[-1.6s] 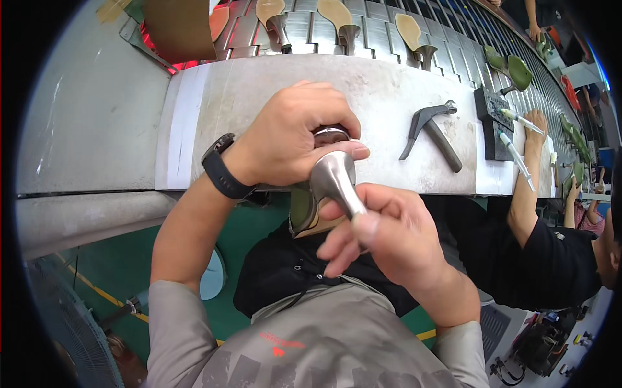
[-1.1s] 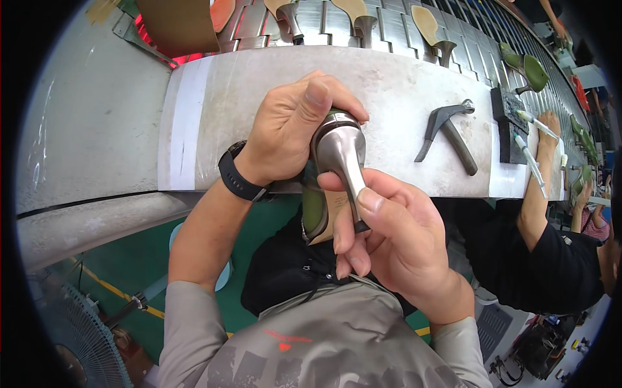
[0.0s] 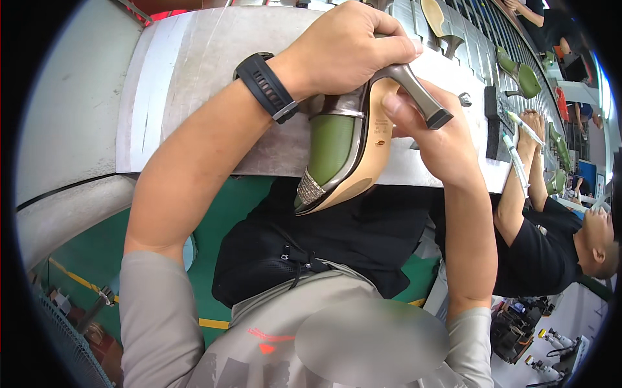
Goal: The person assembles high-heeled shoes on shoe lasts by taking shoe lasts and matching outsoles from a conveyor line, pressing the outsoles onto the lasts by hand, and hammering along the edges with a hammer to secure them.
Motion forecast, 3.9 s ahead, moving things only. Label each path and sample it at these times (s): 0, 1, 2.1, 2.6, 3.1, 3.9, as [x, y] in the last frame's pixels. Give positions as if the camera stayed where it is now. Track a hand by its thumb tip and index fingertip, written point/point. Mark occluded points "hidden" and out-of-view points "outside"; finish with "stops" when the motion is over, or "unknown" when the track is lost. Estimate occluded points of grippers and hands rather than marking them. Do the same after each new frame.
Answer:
green shoe last with silver and rhinestone straps: [332, 131] [334, 133] [335, 133] [334, 97] [335, 95] [334, 73]
tan outsole with silver high heel: [377, 131] [381, 127] [380, 129] [365, 84] [324, 126] [329, 118]
left hand: [412, 50]/[406, 55] [422, 46]/[408, 59] [421, 45]/[408, 56] outside/[331, 3] [313, 153]/[308, 85] [313, 135]/[332, 75]
right hand: [382, 89]/[383, 98] [366, 93]/[369, 91] [361, 159]/[369, 112] [355, 69]/[366, 61] [329, 133]/[337, 69] [347, 110]/[355, 54]

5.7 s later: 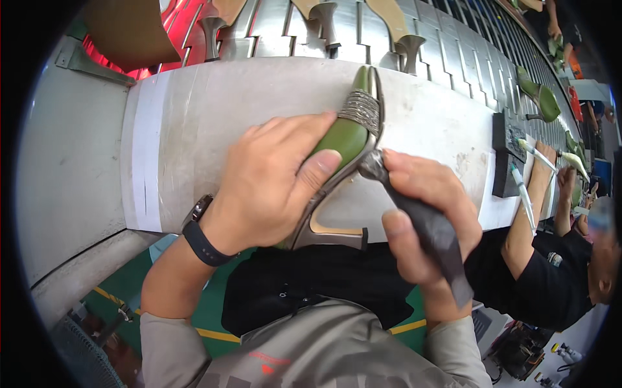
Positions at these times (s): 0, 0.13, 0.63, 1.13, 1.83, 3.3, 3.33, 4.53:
green shoe last with silver and rhinestone straps: [335, 145] [334, 148] [341, 146] [344, 185] [366, 206] [366, 210] stops
tan outsole with silver high heel: [326, 199] [323, 203] [343, 186] [320, 242] [369, 228] stops
dark metal cobbler's hammer: [423, 221] [402, 239] [384, 263] [440, 213] [429, 223] stops
left hand: [329, 153]/[327, 114] [329, 158]/[326, 116] [332, 158]/[330, 117] [359, 209]/[369, 128] [366, 231]/[402, 166] [366, 235]/[397, 173] [366, 235]/[398, 173] [361, 236]/[410, 166]
right hand: [390, 211]/[408, 175] [363, 225]/[381, 194] [341, 249]/[343, 220] [447, 190]/[454, 168] [427, 182]/[420, 168] [428, 186]/[428, 175] [428, 186]/[429, 176] [425, 189]/[431, 185]

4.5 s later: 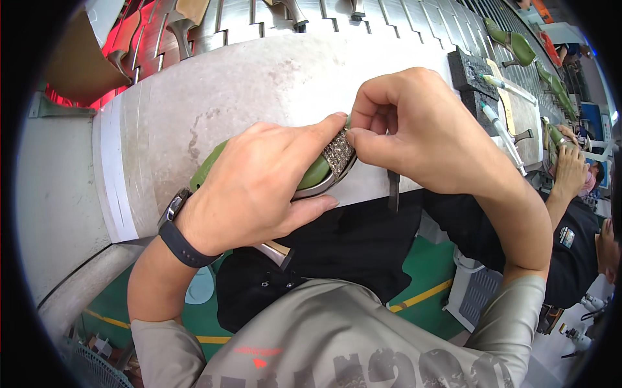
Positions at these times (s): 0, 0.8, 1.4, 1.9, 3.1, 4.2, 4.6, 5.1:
green shoe last with silver and rhinestone straps: [311, 173] [318, 172] [312, 172] [306, 176] [303, 168] [299, 176] [306, 176] [320, 154]
tan outsole with silver high heel: [316, 192] [318, 191] [315, 188] [310, 190] [327, 178] [320, 183] [325, 181] [333, 172]
dark metal cobbler's hammer: [394, 184] [394, 184] [403, 145] [433, 155] [466, 144] [386, 212] [399, 198] [431, 139]
left hand: [317, 201]/[343, 113] [324, 196]/[349, 118] [316, 191]/[356, 128] [315, 191]/[351, 130] [314, 185]/[353, 125] [302, 186]/[347, 124] [306, 191]/[347, 124] [303, 197]/[344, 127]
right hand: [368, 134]/[378, 129] [374, 148]/[385, 144] [403, 169]/[423, 144] [435, 172]/[439, 153] [398, 154]/[404, 170] [351, 202]/[363, 165] [368, 190]/[370, 153] [395, 133]/[385, 110]

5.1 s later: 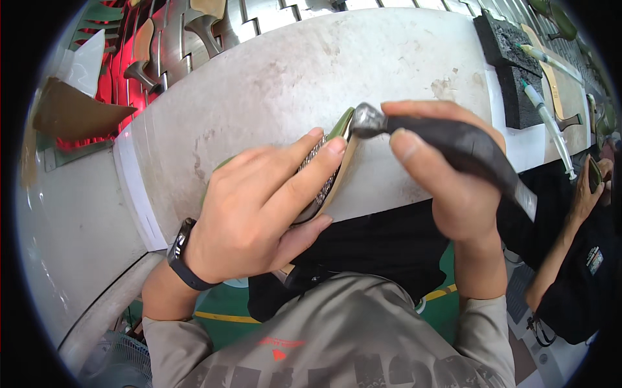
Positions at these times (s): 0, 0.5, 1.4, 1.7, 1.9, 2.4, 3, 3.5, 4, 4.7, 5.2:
green shoe last with silver and rhinestone straps: [316, 170] [316, 156] [295, 186] [168, 193] [226, 286] [204, 237] [235, 197] [244, 188] stops
tan outsole with silver high heel: [332, 189] [352, 168] [321, 198] [198, 150] [260, 289] [364, 275] [274, 181] [282, 170] [271, 177] [269, 176] [267, 173]
dark metal cobbler's hammer: [452, 145] [395, 266] [456, 118] [479, 154] [481, 252] outside [380, 298] [387, 254] [359, 315] [374, 278] [372, 279]
left hand: [307, 212]/[335, 139] [309, 203]/[341, 135] [310, 206]/[314, 119] [253, 216]/[131, 96] [289, 290]/[215, 246] [369, 240]/[382, 240] [327, 237]/[283, 222] [329, 229]/[287, 225] [302, 224]/[290, 229] [302, 222]/[289, 223] [314, 225]/[280, 221]
right hand: [399, 142]/[390, 107] [351, 249]/[351, 203] [397, 103]/[389, 95] [453, 117]/[437, 96] [449, 231]/[449, 162] outside [353, 289]/[346, 271] [361, 251]/[341, 215] [321, 324]/[330, 269] [336, 296]/[357, 225] [335, 285]/[345, 213]

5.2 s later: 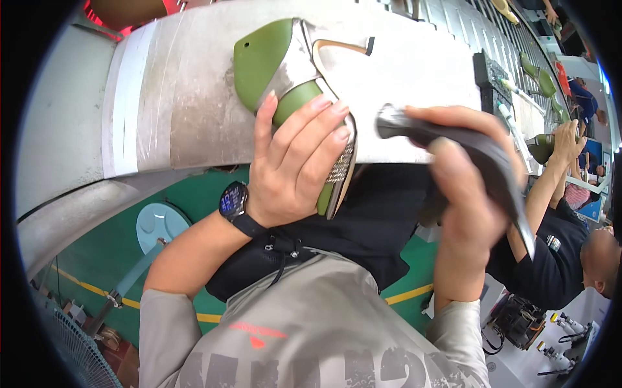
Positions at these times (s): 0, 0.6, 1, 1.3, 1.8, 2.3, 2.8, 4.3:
green shoe last with silver and rhinestone straps: [290, 97] [303, 92] [310, 94] [303, 96] [300, 100] [306, 112] [304, 105] [349, 241]
tan outsole with silver high heel: [330, 87] [344, 83] [348, 84] [341, 90] [341, 97] [347, 96] [342, 99] [341, 180]
dark metal cobbler's hammer: [462, 150] [384, 282] [430, 212] [489, 157] [445, 82] [423, 55] [425, 47] [441, 99]
left hand: [342, 158]/[340, 127] [349, 144]/[358, 126] [355, 148]/[364, 128] [351, 159]/[352, 135] [351, 168]/[358, 152] [362, 182]/[369, 166] [351, 172]/[359, 159] [317, 240]/[342, 157]
right hand: [446, 146]/[430, 112] [355, 260]/[367, 236] [394, 206]/[411, 171] [523, 155]/[492, 115] [409, 71]/[395, 83] [380, 33]/[376, 51] [372, 62]/[364, 57] [347, 269]/[359, 262]

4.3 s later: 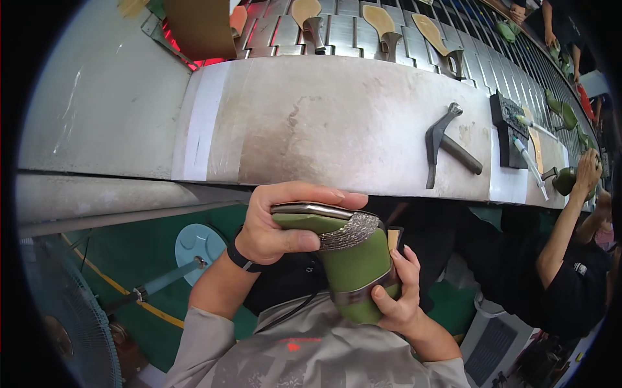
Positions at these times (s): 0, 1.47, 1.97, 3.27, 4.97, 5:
green shoe last with silver and rhinestone straps: [352, 262] [514, 41] [471, 28] [450, 33] stops
tan outsole with silver high heel: [350, 211] [495, 53] [457, 46] [441, 45] stops
tan outsole with silver high heel: [381, 27] [381, 27] [381, 27] [414, 56] [377, 90] [376, 88]
green shoe last with silver and rhinestone straps: hidden outside outside outside [289, 104] [291, 108]
left hand: [316, 249]/[341, 187] [336, 165]/[339, 142] [330, 167]/[331, 145] [373, 16]/[364, 1] [265, 169]/[251, 136] [273, 178]/[267, 145]
right hand: [358, 297]/[364, 286] [513, 40]/[509, 39] [479, 28]/[474, 27] [446, 60]/[433, 53] [380, 88]/[380, 118] [380, 89]/[380, 119]

